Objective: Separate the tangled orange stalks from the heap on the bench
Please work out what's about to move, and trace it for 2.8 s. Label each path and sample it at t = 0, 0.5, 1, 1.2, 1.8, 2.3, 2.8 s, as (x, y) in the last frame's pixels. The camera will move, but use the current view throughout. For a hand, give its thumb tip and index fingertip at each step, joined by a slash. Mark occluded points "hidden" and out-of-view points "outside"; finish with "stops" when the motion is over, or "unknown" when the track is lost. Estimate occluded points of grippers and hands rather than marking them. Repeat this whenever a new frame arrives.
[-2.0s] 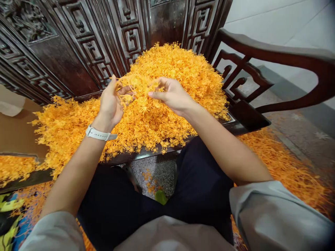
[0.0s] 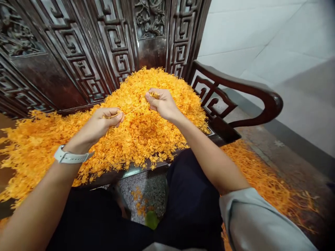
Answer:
orange branched stalk with florets: (133, 109) (113, 113) (118, 110) (125, 113) (130, 121) (124, 126) (129, 125)
left hand: (129, 118)/(119, 126) (114, 112)/(112, 120) (126, 110)/(115, 114) (129, 110)/(123, 110) (135, 115)/(127, 119) (140, 127)/(126, 128) (132, 125)/(120, 134)
right hand: (142, 92)/(152, 103) (153, 51)/(158, 63) (121, 88)/(122, 103) (123, 94)/(126, 106) (121, 94)/(133, 113) (118, 116)/(139, 123) (128, 91)/(142, 113)

